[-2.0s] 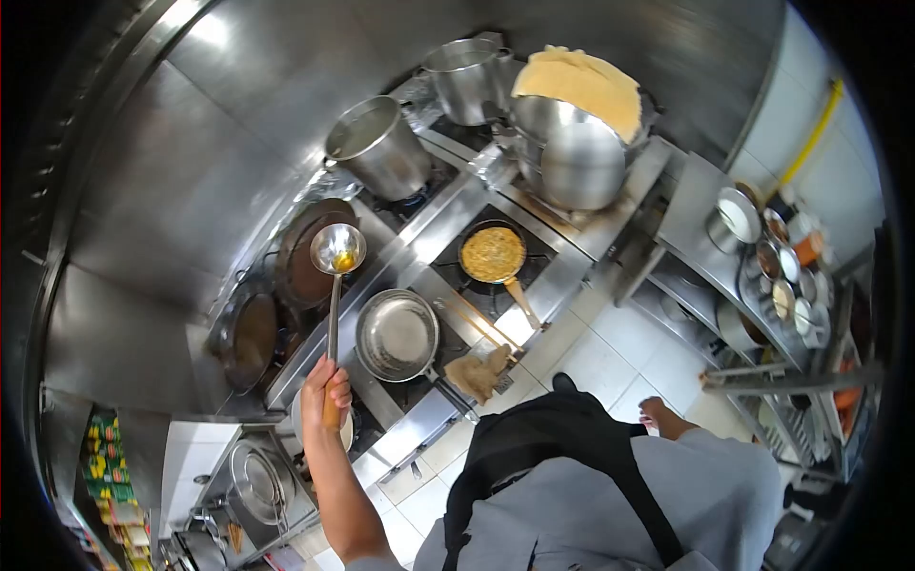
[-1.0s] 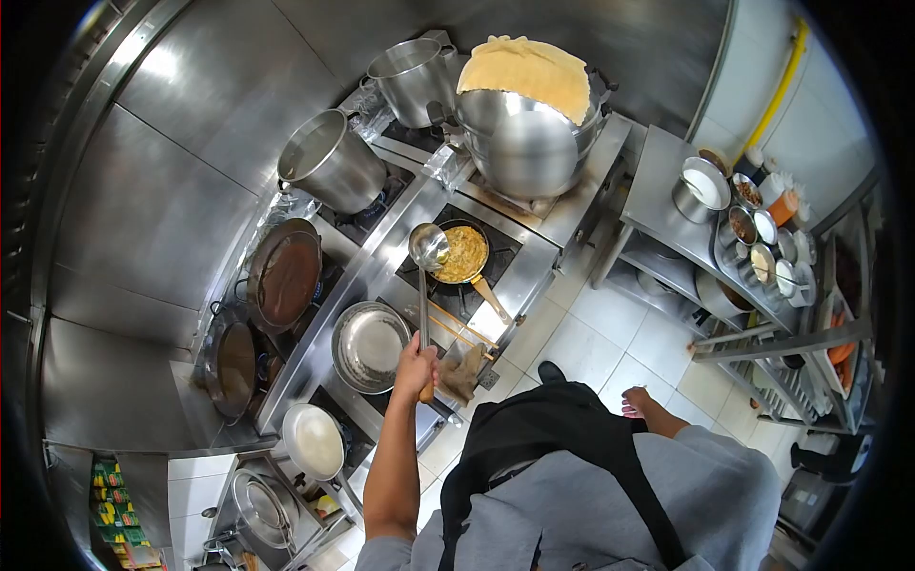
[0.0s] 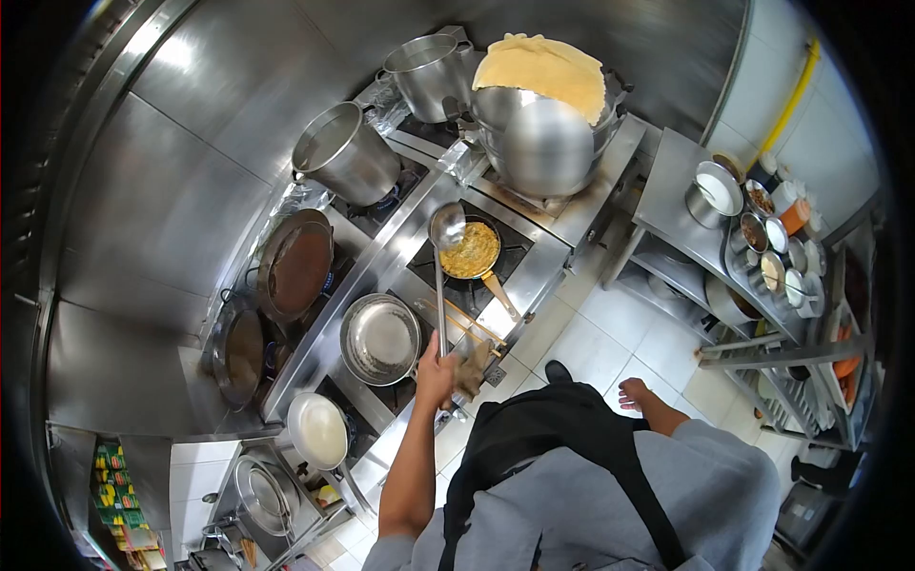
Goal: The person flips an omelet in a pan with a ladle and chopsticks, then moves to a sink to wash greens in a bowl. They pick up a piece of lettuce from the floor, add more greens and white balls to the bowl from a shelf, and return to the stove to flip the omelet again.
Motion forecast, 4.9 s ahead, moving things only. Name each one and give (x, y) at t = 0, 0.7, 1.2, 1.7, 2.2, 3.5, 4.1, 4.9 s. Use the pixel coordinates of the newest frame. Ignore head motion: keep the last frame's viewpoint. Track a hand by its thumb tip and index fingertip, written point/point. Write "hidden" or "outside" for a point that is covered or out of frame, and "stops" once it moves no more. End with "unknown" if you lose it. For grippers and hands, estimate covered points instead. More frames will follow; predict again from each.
steel ladle with wooden handle: (439, 280) (288, 315) (295, 321) (312, 306) (421, 296) (462, 268) (354, 296) (299, 321)
left hand: (451, 354)/(436, 330) (314, 346)/(309, 341) (317, 346)/(313, 342) (313, 363)/(313, 363) (427, 347)/(427, 333) (464, 336)/(451, 305) (363, 361)/(363, 358) (320, 349)/(315, 344)

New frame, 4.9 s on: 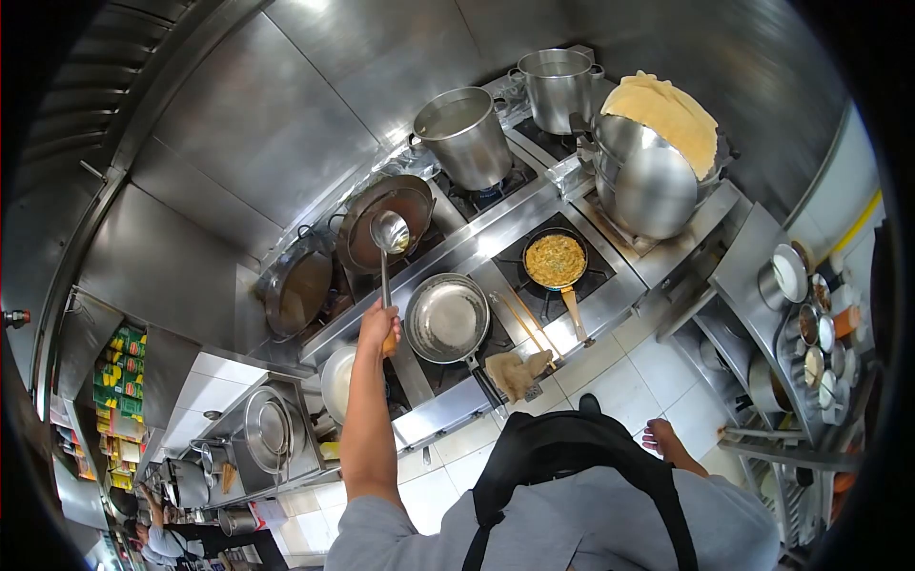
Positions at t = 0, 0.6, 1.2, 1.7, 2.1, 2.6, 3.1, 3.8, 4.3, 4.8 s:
steel ladle with wooden handle: (385, 273) (416, 265) (523, 293) (511, 289) (511, 284) (534, 286) (541, 262) (511, 274) (502, 303) (504, 298)
left hand: (396, 306)/(393, 300) (396, 310)/(395, 311) (509, 340)/(506, 323) (505, 343)/(502, 320) (506, 339)/(500, 315) (523, 344)/(516, 315) (531, 323)/(524, 291) (501, 342)/(494, 310) (493, 377)/(483, 347) (496, 372)/(485, 339)

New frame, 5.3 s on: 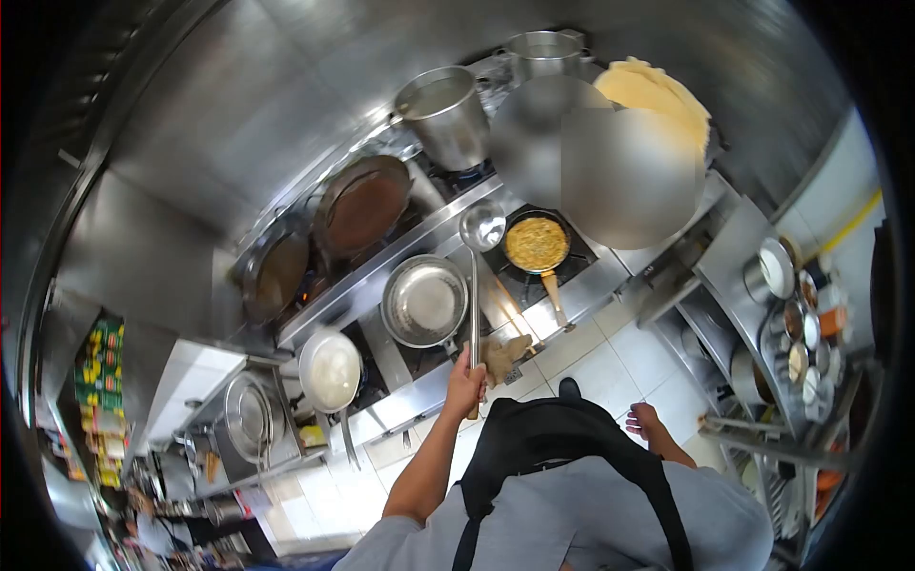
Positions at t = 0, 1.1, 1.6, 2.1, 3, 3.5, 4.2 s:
steel ladle with wooden handle: (475, 290) (386, 347) (386, 358) stops
small frying pan with wooden handle: (536, 241) (536, 241) (536, 242) (526, 238) (517, 222) (525, 215) (536, 242)
yellow omelet: (536, 243) (536, 243) (536, 243) (527, 237) (516, 222) (526, 215) (536, 242)
left hand: (483, 365)/(473, 342) (395, 371)/(390, 365) (562, 279)/(568, 290) (533, 275)/(537, 294) (521, 267)/(523, 286) (520, 258)/(519, 278) (542, 281)/(543, 301)
right hand: (630, 404)/(630, 403) (641, 436)/(641, 436) (698, 364)/(697, 360) (704, 404)/(701, 404) (697, 406)/(696, 406) (691, 382)/(689, 382) (696, 387)/(693, 389)

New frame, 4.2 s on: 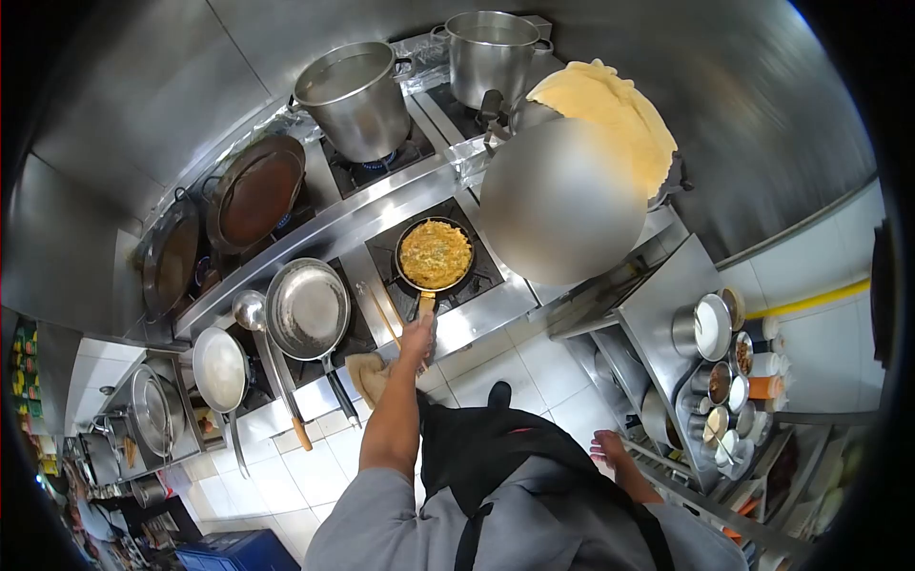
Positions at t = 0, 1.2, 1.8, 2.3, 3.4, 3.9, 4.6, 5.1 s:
beige cleaning cloth: (367, 375) (367, 375) (367, 375) (367, 375) (367, 375) (367, 375) (354, 269) (356, 272)
long wooden chopstick: (383, 317) (383, 317) (383, 317) (383, 317) (389, 320) (475, 363) (590, 369) (591, 373)
long wooden chopstick: (396, 314) (396, 314) (396, 314) (396, 314) (394, 318) (480, 364) (597, 368) (597, 373)
left hand: (430, 306)/(429, 328) (389, 391)/(388, 387) (391, 385)/(377, 388) (387, 385)/(378, 389) (410, 339)/(395, 346) (465, 362)/(461, 358) (371, 275)/(362, 258) (372, 270)/(358, 260)
right hand: (596, 431)/(594, 430) (579, 432)/(577, 432) (577, 434)/(576, 435) (574, 432)/(573, 434) (545, 414)/(540, 408) (476, 363)/(469, 353) (574, 392)/(574, 396) (581, 388)/(578, 391)

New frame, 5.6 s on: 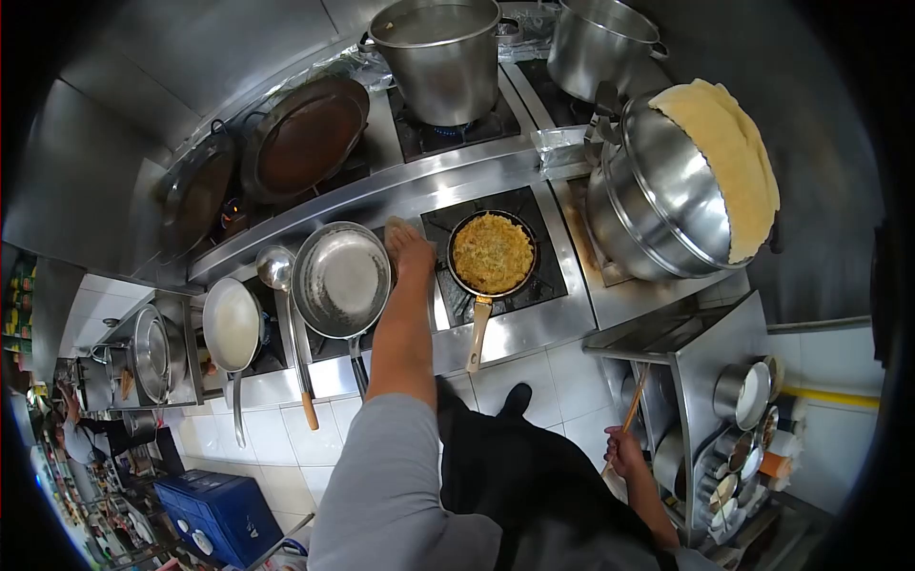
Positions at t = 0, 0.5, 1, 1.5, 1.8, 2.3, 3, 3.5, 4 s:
small frying pan with wooden handle: (492, 254) (492, 254) (492, 254) (492, 254) (491, 258) (309, 222) (182, 186) (364, 268) (490, 251)
yellow omelet: (492, 254) (492, 254) (492, 254) (492, 254) (496, 256) (312, 218) (187, 173) (364, 266) (491, 252)
beige cleaning cloth: (399, 231) (405, 209) (415, 344) (418, 357) stops
long wooden chopstick: (631, 410) (639, 457) (630, 446) (617, 402) (629, 428) (591, 428) (584, 413) (593, 422) (619, 398)
long wooden chopstick: (633, 411) (645, 459) (634, 448) (621, 403) (632, 429) (592, 428) (586, 414) (596, 423) (625, 398)
left hand: (423, 238)/(408, 222) (421, 213)/(414, 203) (437, 358)/(432, 329) (499, 323)/(505, 344) (452, 316)/(439, 337) (294, 311)/(308, 343) (172, 268)/(191, 301) (338, 365)/(349, 392) (483, 320)/(488, 346)
right hand: (612, 430)/(608, 428) (622, 470)/(619, 466) (615, 456)/(606, 456) (604, 445)/(599, 440) (613, 463)/(609, 461) (579, 461)/(573, 465) (574, 446)/(566, 451) (588, 454)/(582, 456) (620, 439)/(611, 443)

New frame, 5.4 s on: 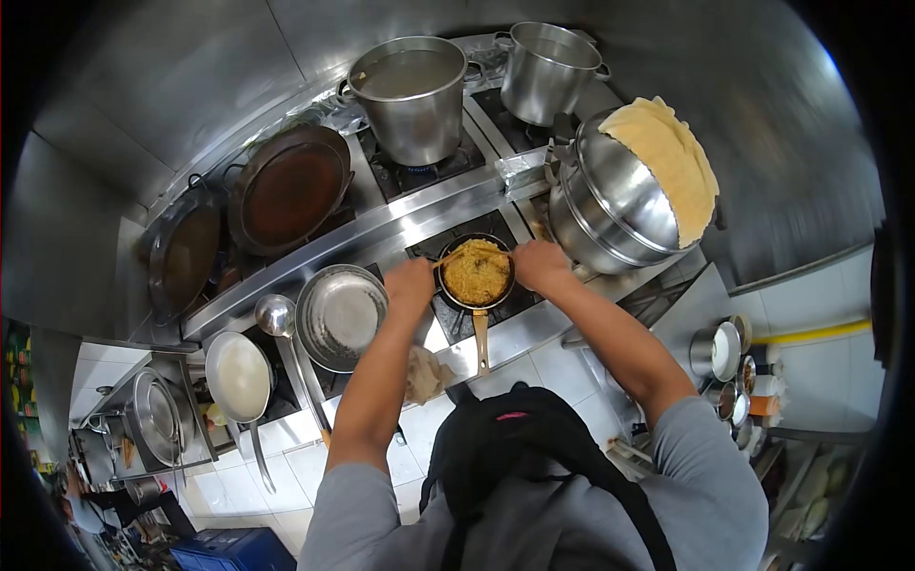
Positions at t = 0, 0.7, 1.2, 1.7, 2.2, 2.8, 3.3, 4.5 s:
yellow omelet: (476, 271) (489, 274) (489, 279) (485, 280) (480, 288) (479, 296) (481, 281) (497, 276)
long wooden chopstick: (445, 260) (454, 276) (449, 302) (458, 290) hidden hidden (465, 315) (479, 264)
long wooden chopstick: (499, 253) (489, 267) (497, 283) (499, 288) (506, 282) (513, 276) (518, 303) (522, 262)
left hand: (426, 268)/(424, 267) (428, 274)/(423, 275) (430, 297)/(420, 296) (441, 293)/(433, 290) (437, 289)/(431, 290) (447, 292)/(439, 283) (443, 313)/(436, 310) (461, 263)/(456, 259)
right hand: (524, 258)/(525, 256) (513, 271)/(511, 267) (523, 281)/(522, 279) (523, 282)/(523, 279) (514, 284)/(509, 278) (534, 271)/(513, 269) (541, 299)/(534, 294) (547, 267)/(547, 268)

